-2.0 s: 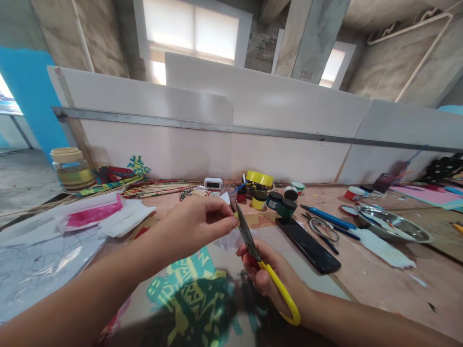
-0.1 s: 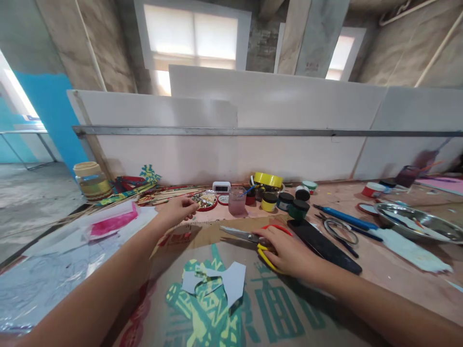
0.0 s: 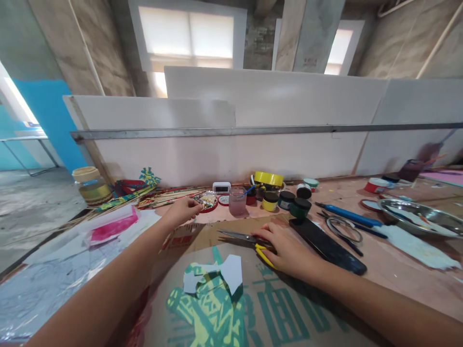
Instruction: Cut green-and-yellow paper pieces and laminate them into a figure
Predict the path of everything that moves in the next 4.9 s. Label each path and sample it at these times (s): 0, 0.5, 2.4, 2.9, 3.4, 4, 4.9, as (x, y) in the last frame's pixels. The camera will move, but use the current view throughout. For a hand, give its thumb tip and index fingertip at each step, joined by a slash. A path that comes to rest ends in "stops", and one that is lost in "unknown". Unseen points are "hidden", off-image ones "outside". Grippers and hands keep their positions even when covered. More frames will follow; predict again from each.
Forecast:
left hand: (207, 205)/(201, 211) (232, 195)/(230, 192) (210, 232)/(213, 234) (210, 232)/(212, 235) (207, 232)/(210, 234) (152, 252)/(147, 260) (155, 258)/(155, 251)

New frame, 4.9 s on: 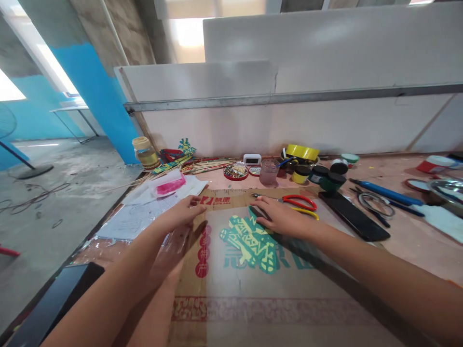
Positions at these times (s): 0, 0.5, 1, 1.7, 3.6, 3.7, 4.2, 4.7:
printed brown cardboard sheet: (275, 265) (275, 265) (276, 263) (286, 247) (273, 234) (270, 234) (261, 218) (258, 211)
frosted plastic sheet: (286, 275) (287, 274) (297, 267) hidden hidden hidden (341, 222) (336, 222)
left hand: (208, 207)/(203, 203) (206, 210)/(204, 206) (202, 193)/(200, 192) (226, 239)/(222, 214) (207, 258)/(224, 222) (204, 270)/(222, 231) (207, 210)/(210, 190) (202, 204)/(203, 197)
right hand: (257, 219)/(250, 207) (254, 204)/(258, 206) (204, 276)/(195, 262) unknown

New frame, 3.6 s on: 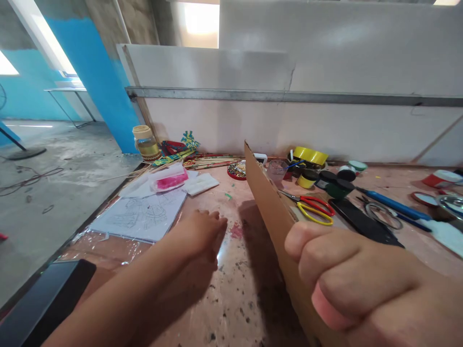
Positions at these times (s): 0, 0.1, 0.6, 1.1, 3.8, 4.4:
printed brown cardboard sheet: (282, 241) (279, 240) (270, 223) (267, 215) (287, 270) (287, 270)
frosted plastic sheet: hidden hidden (363, 235) (356, 235) (302, 281) (292, 274)
plastic sleeve with line drawings: (137, 217) (137, 217) (137, 217) (127, 218) (142, 211) (142, 211)
left hand: (208, 261)/(228, 222) (205, 274)/(225, 232) (212, 209)/(217, 188) (206, 202)/(206, 195) (241, 223)/(235, 203) (220, 196)/(221, 192)

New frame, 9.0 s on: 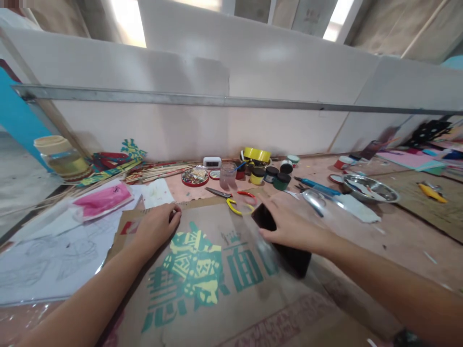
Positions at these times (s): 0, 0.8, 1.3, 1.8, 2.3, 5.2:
black smartphone: (281, 241) (267, 247) (271, 262) (270, 264) (271, 253) (332, 219)
clear glossy plastic sheet: (297, 231) (297, 231) (297, 231) (297, 231) (296, 234) (276, 252)
left hand: (179, 212)/(179, 216) (181, 213)/(181, 214) (183, 213)/(181, 213) (221, 212)/(213, 222) (239, 217)/(236, 224) (206, 212)/(210, 215)
right hand: (259, 224)/(256, 189) (268, 268)/(266, 224) (288, 244)/(269, 239) (277, 316)/(274, 249) (280, 279)/(276, 236) unknown

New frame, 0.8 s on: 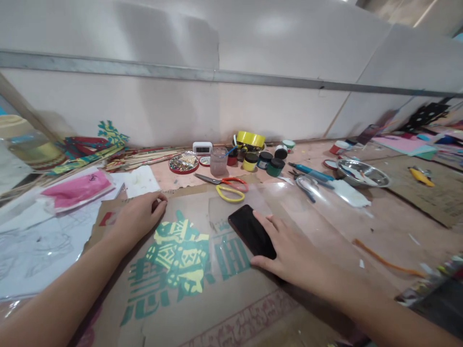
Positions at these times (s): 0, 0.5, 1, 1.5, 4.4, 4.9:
black smartphone: (255, 236) (258, 251) (257, 254) (258, 242) (322, 208) (322, 208)
clear glossy plastic sheet: (282, 222) (282, 222) (282, 222) (284, 225) (263, 242) (261, 247)
left hand: (164, 203)/(165, 204) (166, 203)/(166, 203) (207, 202)/(199, 213) (227, 206)/(224, 213) (190, 202)/(196, 205) (180, 208)/(180, 215)
right hand: (255, 257)/(255, 213) (276, 233)/(258, 228) (262, 303)/(262, 239) (266, 268)/(265, 225) unknown

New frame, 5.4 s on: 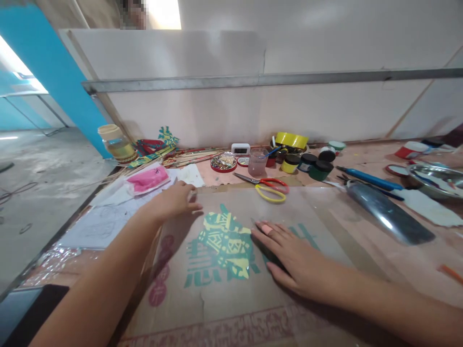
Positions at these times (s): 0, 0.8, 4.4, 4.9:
clear glossy plastic sheet: (289, 255) (300, 253) hidden hidden
left hand: (202, 208)/(195, 197) (188, 198)/(181, 204) (226, 228)/(235, 212) (226, 216)/(230, 215)
right hand: (274, 266)/(251, 235) (209, 194)/(208, 193) unknown

